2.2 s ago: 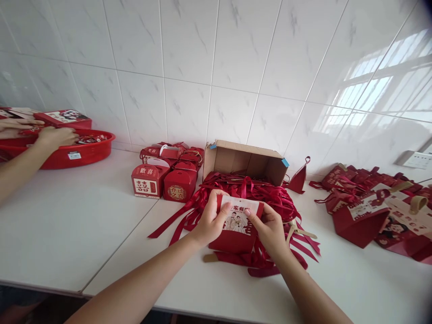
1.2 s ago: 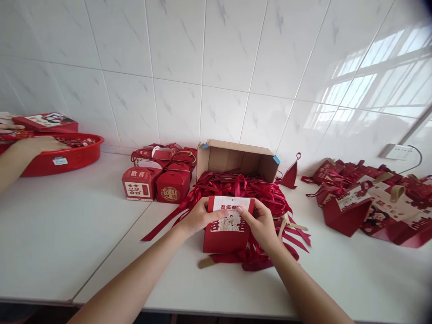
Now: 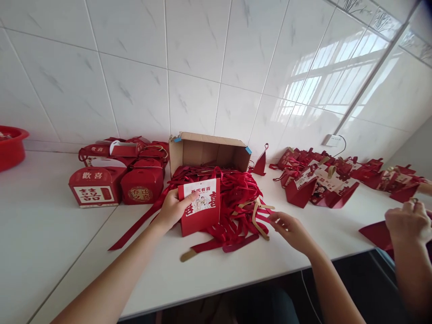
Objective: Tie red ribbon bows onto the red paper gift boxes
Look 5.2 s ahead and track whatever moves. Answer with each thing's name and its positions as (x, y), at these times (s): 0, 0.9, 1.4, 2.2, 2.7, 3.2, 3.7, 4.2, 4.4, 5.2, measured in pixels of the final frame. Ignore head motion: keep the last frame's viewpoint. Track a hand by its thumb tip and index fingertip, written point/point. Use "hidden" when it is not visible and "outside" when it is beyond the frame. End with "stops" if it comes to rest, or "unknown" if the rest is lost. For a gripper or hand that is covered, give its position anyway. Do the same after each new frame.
red gift box with illustrated white flap: (200, 206) (199, 207) (199, 210) (203, 245) (204, 245) (202, 243) (199, 211) (211, 217) (210, 219) (213, 220)
tan handle strap: (257, 219) (257, 219) (265, 170) (246, 179) (232, 185) (223, 184) (234, 192) (233, 186) (227, 193) (222, 217)
left hand: (201, 194)/(201, 190) (200, 193)/(200, 192) (199, 198)/(202, 196) (207, 221)/(219, 200) (205, 220)/(216, 198) (205, 218)/(217, 201) (197, 195)/(200, 197) (211, 206)/(214, 204) (212, 208)/(216, 202) (214, 215)/(221, 208)
right hand: (270, 223)/(268, 223) (273, 232)/(268, 233) (258, 194)/(255, 193) (226, 196)/(227, 192) (222, 199)/(220, 201) (220, 201)/(217, 203) (237, 190)/(236, 192) (223, 202)/(220, 202) (219, 205)/(216, 205) (221, 205)/(228, 188)

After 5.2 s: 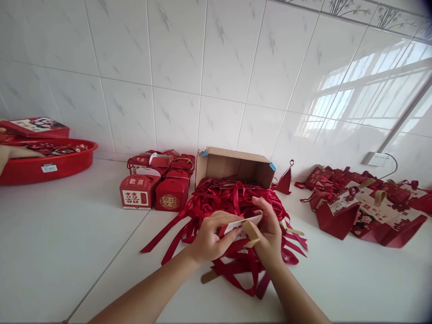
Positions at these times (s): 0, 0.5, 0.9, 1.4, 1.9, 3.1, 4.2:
red gift box with illustrated white flap: (238, 236) (244, 233) (242, 229) (241, 227) (241, 227) (241, 229) (243, 231)
tan handle strap: (251, 234) (236, 216) (224, 222) (223, 223) (223, 222) (225, 228) (227, 231)
left hand: (240, 231)/(247, 224) (226, 222)/(216, 201) (221, 217)/(236, 207) (234, 216)/(242, 215) (233, 216)/(240, 221) (236, 227)/(239, 226) (238, 232)/(237, 227)
right hand: (247, 220)/(254, 204) (251, 218)/(262, 223) (241, 228)/(251, 229) (238, 230)/(249, 231) (239, 230)/(249, 231) (240, 233)/(251, 231) (241, 234)/(251, 233)

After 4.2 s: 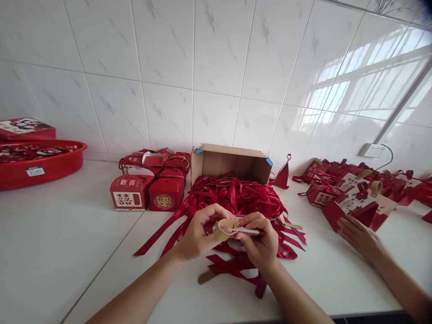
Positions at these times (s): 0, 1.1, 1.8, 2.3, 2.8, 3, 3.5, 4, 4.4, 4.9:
left hand: (233, 231)/(232, 226) (232, 232)/(235, 230) (229, 227)/(238, 231) (228, 227)/(236, 229) (230, 226)/(238, 229) (230, 227)/(239, 229) (230, 228)/(238, 231) (233, 232)/(235, 222) (230, 222)/(235, 227) (230, 224)/(237, 228)

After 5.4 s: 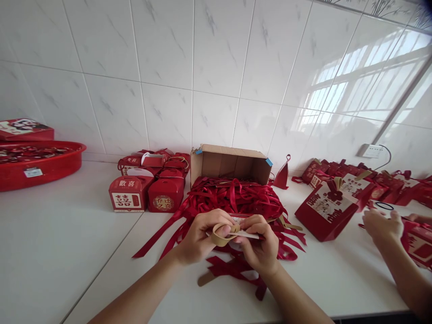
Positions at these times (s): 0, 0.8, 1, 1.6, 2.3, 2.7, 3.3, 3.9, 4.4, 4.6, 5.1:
red gift box with illustrated white flap: (238, 229) (237, 228) (237, 228) (239, 220) (238, 221) (238, 226) (219, 202) (222, 206) (224, 211) (226, 212) (227, 214)
tan handle strap: (218, 237) (218, 233) (217, 233) (215, 234) (215, 236) (223, 231) stops
left hand: (231, 230)/(237, 237) (231, 229)/(233, 233) (231, 231)/(233, 234) (228, 228)/(233, 231) (230, 234)/(233, 238) (233, 231)/(237, 229) (225, 222)/(230, 222) (225, 221)/(231, 222) (226, 223)/(234, 221) (226, 225)/(237, 217) (226, 226)/(233, 223)
right hand: (237, 237)/(247, 235) (237, 238)/(246, 236) (237, 239)/(246, 236) (235, 239)/(244, 237) (234, 240)/(243, 238) (240, 230)/(249, 230) (228, 230)/(230, 218) (238, 222)/(232, 220) (241, 224)/(234, 223) stops

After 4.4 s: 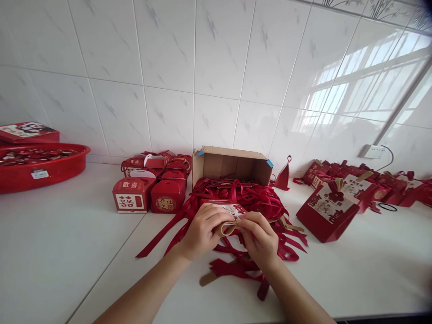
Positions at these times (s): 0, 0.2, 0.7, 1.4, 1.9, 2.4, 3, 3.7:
red gift box with illustrated white flap: (226, 212) (227, 213) (229, 214) (225, 207) (235, 209) (274, 181) (288, 180) (288, 180)
tan handle strap: (226, 229) (226, 229) (224, 231) (224, 233) (227, 243) (253, 192) hidden hidden
left hand: (228, 223)/(236, 221) (228, 225)/(238, 218) (228, 226)/(235, 223) (228, 226)/(234, 223) (230, 227)/(239, 229) (225, 219)/(224, 196) (223, 220)/(222, 198) (223, 219)/(225, 202)
right hand: (243, 225)/(235, 223) (243, 224)/(235, 222) (241, 226)/(233, 224) (241, 227)/(236, 228) (251, 202)/(237, 206) (283, 189)/(283, 185) (310, 191)/(299, 186) (295, 191)/(293, 187)

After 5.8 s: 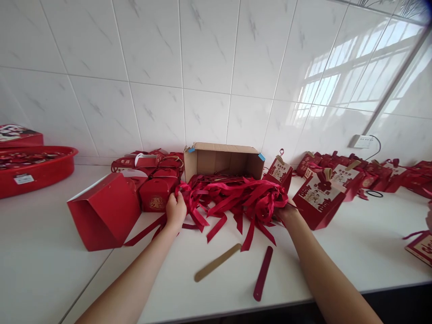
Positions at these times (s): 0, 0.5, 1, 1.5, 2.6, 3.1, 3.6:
left hand: (179, 192)/(183, 195) (214, 220)/(223, 203) (219, 201)/(215, 195) (210, 199)/(212, 195) (229, 201)/(232, 199) (229, 205)/(233, 196) (228, 204)/(235, 192)
right hand: (275, 187)/(273, 187) (247, 202)/(243, 190) (243, 203)/(247, 191) (273, 196)/(273, 186) (251, 196)/(243, 198) (247, 201)/(243, 197) (249, 198)/(247, 186)

